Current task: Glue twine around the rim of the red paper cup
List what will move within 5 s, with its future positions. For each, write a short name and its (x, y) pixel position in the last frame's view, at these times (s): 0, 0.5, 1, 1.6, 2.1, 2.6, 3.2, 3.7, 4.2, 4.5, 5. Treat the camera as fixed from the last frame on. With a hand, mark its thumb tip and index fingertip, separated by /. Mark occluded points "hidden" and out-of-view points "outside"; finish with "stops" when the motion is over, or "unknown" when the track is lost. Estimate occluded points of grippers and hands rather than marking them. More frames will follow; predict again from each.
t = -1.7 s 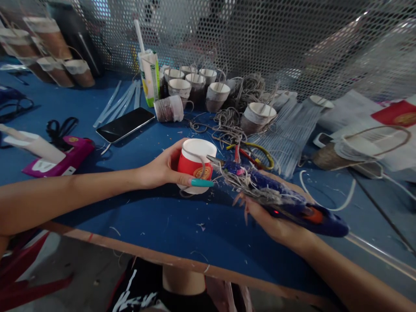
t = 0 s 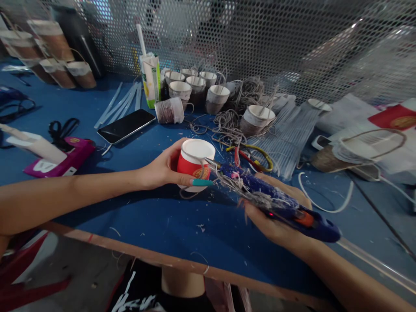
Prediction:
blue hot glue gun: (279, 202) (280, 201) (281, 199) (280, 198) (280, 196) (280, 194) (279, 192) (279, 191) (282, 184) (285, 160) (314, 195)
left hand: (198, 185)/(201, 150) (196, 184)/(200, 150) (196, 182)/(201, 149) (193, 180)/(201, 151) (191, 179)/(202, 151) (188, 178)/(203, 146) (187, 179)/(204, 136) (185, 179)/(204, 138) (185, 182)/(202, 140) (195, 180)/(199, 138) (198, 179)/(197, 145)
right hand: (249, 194)/(262, 206) (250, 193)/(266, 205) (252, 192)/(266, 204) (248, 193)/(258, 202) (252, 190)/(276, 204) (253, 188)/(272, 205) (250, 188)/(267, 203) (250, 186)/(266, 204) (250, 178)/(259, 191) (265, 162)/(277, 170) (302, 199)/(338, 198)

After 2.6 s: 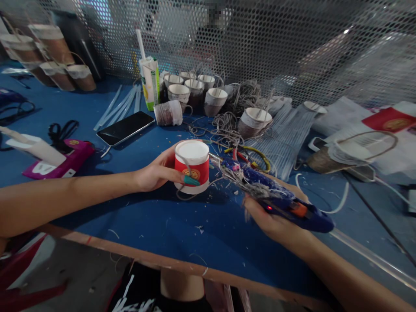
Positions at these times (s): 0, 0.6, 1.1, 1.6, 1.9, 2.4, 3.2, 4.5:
blue hot glue gun: (276, 195) (275, 193) (275, 192) (278, 185) (281, 162) (310, 196) (307, 212) (307, 212)
strand of twine: (187, 198) (187, 198) (187, 198) (187, 198) (187, 198) (187, 198) (203, 182) (223, 175)
left hand: (186, 180)/(201, 147) (186, 180)/(202, 138) (183, 181)/(202, 139) (183, 183)/(201, 142) (193, 181)/(198, 140) (196, 181)/(196, 147) (199, 168)/(192, 147) (199, 199)/(200, 154)
right hand: (250, 189)/(268, 206) (247, 189)/(264, 204) (247, 187)/(262, 205) (247, 179)/(256, 192) (262, 164)/(273, 171) (299, 200)/(334, 199) (205, 174)/(208, 178) (242, 168)/(245, 200)

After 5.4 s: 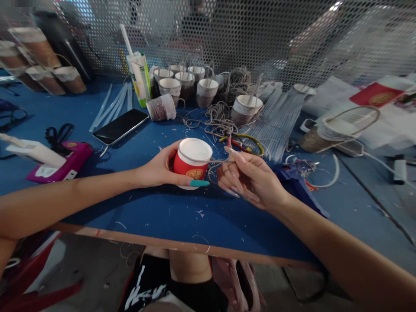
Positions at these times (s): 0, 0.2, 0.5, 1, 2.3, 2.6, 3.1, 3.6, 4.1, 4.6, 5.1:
strand of twine: (218, 161) (218, 162) (218, 164) (219, 166) (219, 165) (218, 166) (215, 171) (214, 171) (216, 168) (218, 166) (217, 165)
left hand: (196, 183)/(199, 147) (194, 185)/(199, 148) (191, 187)/(200, 147) (192, 191)/(204, 151) (193, 185)/(204, 149) (192, 183)/(203, 148) (196, 179)/(201, 147) (195, 180)/(199, 145) (192, 185)/(202, 148) (189, 184)/(200, 149) (188, 181)/(202, 152)
right hand: (235, 151)/(237, 180) (235, 151)/(237, 180) (233, 153)/(234, 180) (232, 153)/(233, 181) (236, 161)/(239, 187) (236, 164)/(238, 189) (230, 180)/(239, 205) (232, 176)/(239, 200) (236, 168)/(239, 193) (236, 160)/(237, 185) (237, 161)/(236, 186)

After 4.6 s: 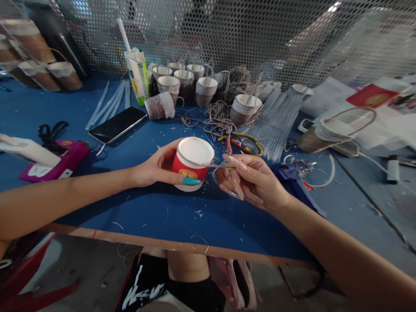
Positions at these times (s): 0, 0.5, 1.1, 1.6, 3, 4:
left hand: (187, 183)/(199, 148) (186, 181)/(200, 152) (194, 191)/(201, 152) (191, 188)/(198, 149) stops
right hand: (235, 160)/(236, 185) (237, 161)/(235, 186) (233, 165)/(235, 191) (229, 166)/(233, 190) (231, 160)/(231, 183) (228, 160)/(229, 183)

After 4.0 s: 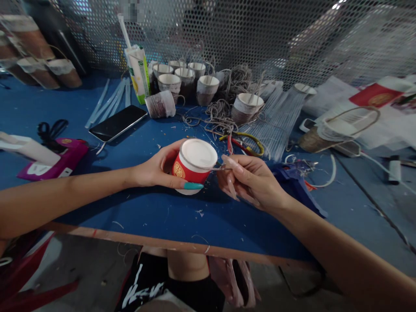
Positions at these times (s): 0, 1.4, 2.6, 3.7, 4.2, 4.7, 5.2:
red paper cup: (194, 166) (194, 168) (185, 144) (188, 143) (188, 143) (188, 143) (181, 141)
strand of twine: (217, 169) (218, 170) (212, 177) (212, 177) (212, 177) (212, 177) (211, 173)
left hand: (191, 189)/(205, 150) (189, 196)/(207, 151) (198, 165)/(185, 129) (193, 161)/(183, 128) (192, 160)/(181, 129) (194, 161)/(180, 130) (190, 154)/(175, 131)

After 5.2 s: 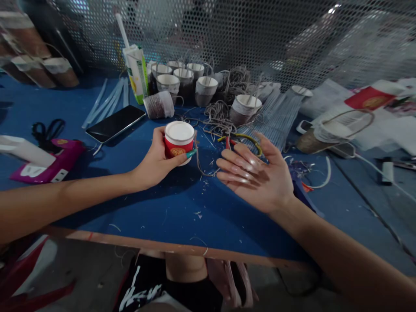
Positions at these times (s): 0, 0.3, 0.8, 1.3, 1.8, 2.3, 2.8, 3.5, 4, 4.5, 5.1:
red paper cup: (179, 142) (179, 143) (183, 147) (184, 155) (185, 164) stops
strand of twine: (209, 174) (207, 175) (209, 176) (210, 179) (213, 177) (216, 173) (218, 171) (218, 172) (218, 172) (214, 176) (213, 177)
left hand: (188, 155)/(174, 131) (189, 155)/(174, 132) (191, 159)/(182, 132) (189, 169)/(189, 139) (189, 185)/(192, 150) (189, 185)/(193, 152) (188, 186)/(195, 151) (187, 186)/(195, 153) (188, 187)/(198, 148) (188, 186)/(198, 150) (189, 182)/(194, 150)
right hand: (260, 128)/(257, 162) (264, 127)/(262, 172) (263, 130)/(262, 175) (266, 140)/(262, 177) (253, 141)/(258, 175) (238, 157)/(260, 184) (244, 165)/(272, 189) (249, 173)/(265, 176) (244, 176)/(262, 175) (253, 178)/(252, 173) (240, 181)/(237, 173)

